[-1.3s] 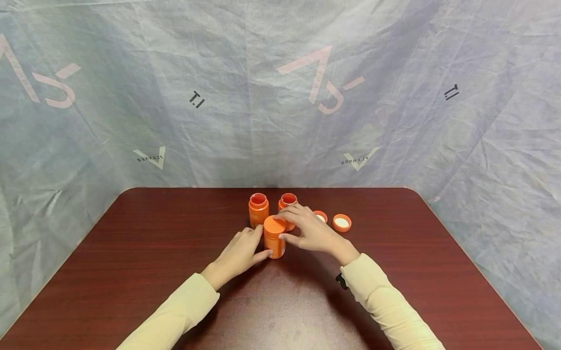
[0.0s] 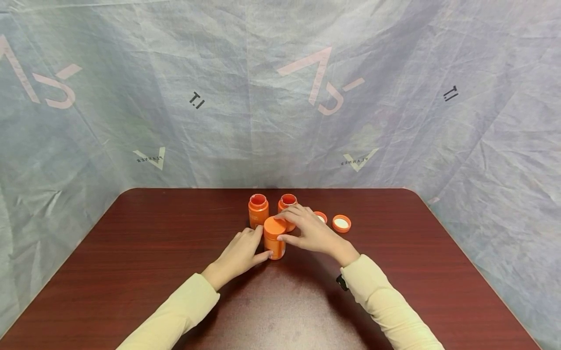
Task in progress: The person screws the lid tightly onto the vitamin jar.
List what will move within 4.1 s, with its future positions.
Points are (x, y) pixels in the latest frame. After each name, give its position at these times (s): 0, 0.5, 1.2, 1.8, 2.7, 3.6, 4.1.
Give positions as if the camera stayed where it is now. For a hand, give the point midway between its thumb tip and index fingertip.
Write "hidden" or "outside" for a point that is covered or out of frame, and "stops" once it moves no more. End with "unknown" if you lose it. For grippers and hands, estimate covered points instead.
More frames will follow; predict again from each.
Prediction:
orange vitamin jar: (275, 246) (276, 246) (277, 247) (277, 246) (273, 245) (251, 241) (237, 234)
orange screw lid: (275, 227) (276, 227) (276, 226) (277, 227) (274, 227) (250, 223) (235, 217)
left hand: (269, 242) (271, 243) (271, 244) (271, 245) (270, 242) (246, 240) (232, 234)
right hand: (277, 230) (277, 229) (277, 229) (278, 229) (280, 226) (305, 211) (313, 214)

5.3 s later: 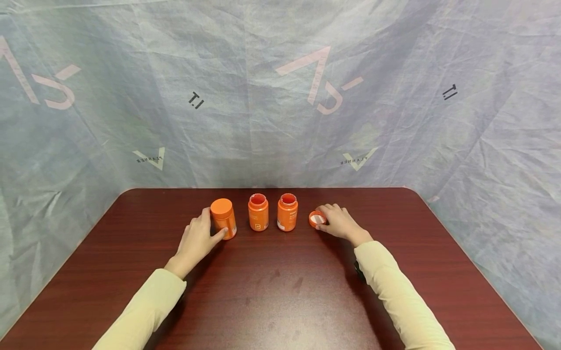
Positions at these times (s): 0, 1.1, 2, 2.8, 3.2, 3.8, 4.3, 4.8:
orange vitamin jar: (259, 213) (259, 213) (259, 213) (259, 212) (260, 214) (262, 218) (264, 223) (266, 228)
orange screw lid: (317, 220) (317, 211) (313, 203) (312, 205) (310, 206) (305, 208) (302, 212) (299, 215)
left hand: (219, 220) (233, 203) (251, 204) (256, 203) (257, 206) (259, 211) (262, 216) (264, 220)
right hand: (317, 219) (317, 213) (314, 204) (312, 205) (310, 206) (305, 209) (301, 213) (299, 217)

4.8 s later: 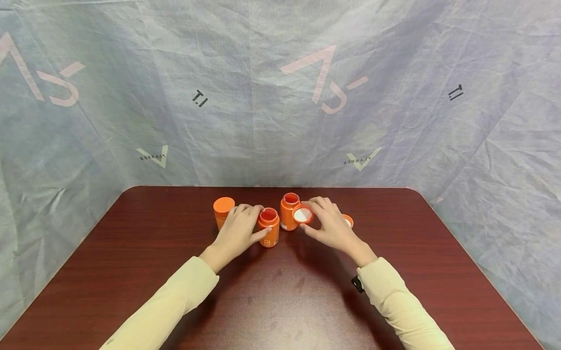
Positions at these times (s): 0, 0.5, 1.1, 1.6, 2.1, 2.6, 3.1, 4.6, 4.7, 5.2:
orange vitamin jar: (269, 227) (272, 232) (275, 235) stops
orange screw lid: (302, 215) (300, 218) (299, 220) (298, 220) (297, 220) (296, 220) (296, 220) (292, 216) (292, 216) (288, 215)
left hand: (267, 219) (270, 224) (274, 227) (275, 229) (275, 231) (274, 234) (274, 238) stops
right hand: (302, 216) (300, 218) (299, 221) (298, 222) (297, 221) (297, 220) (297, 219) (291, 217) stops

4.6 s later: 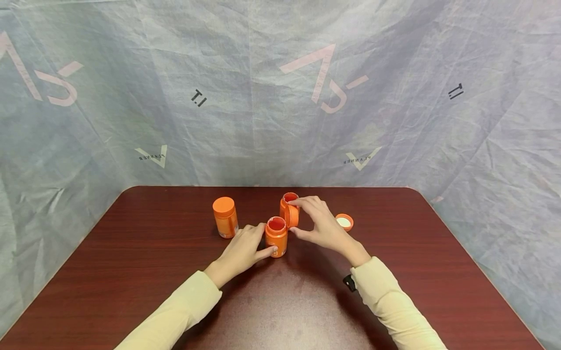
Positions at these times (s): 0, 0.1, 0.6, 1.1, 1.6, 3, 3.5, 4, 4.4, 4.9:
orange screw lid: (292, 216) (292, 216) (288, 215) (284, 217) (282, 218) (277, 222) stops
right hand: (291, 217) (290, 217) (290, 216) (286, 218) (283, 222) (278, 229) stops

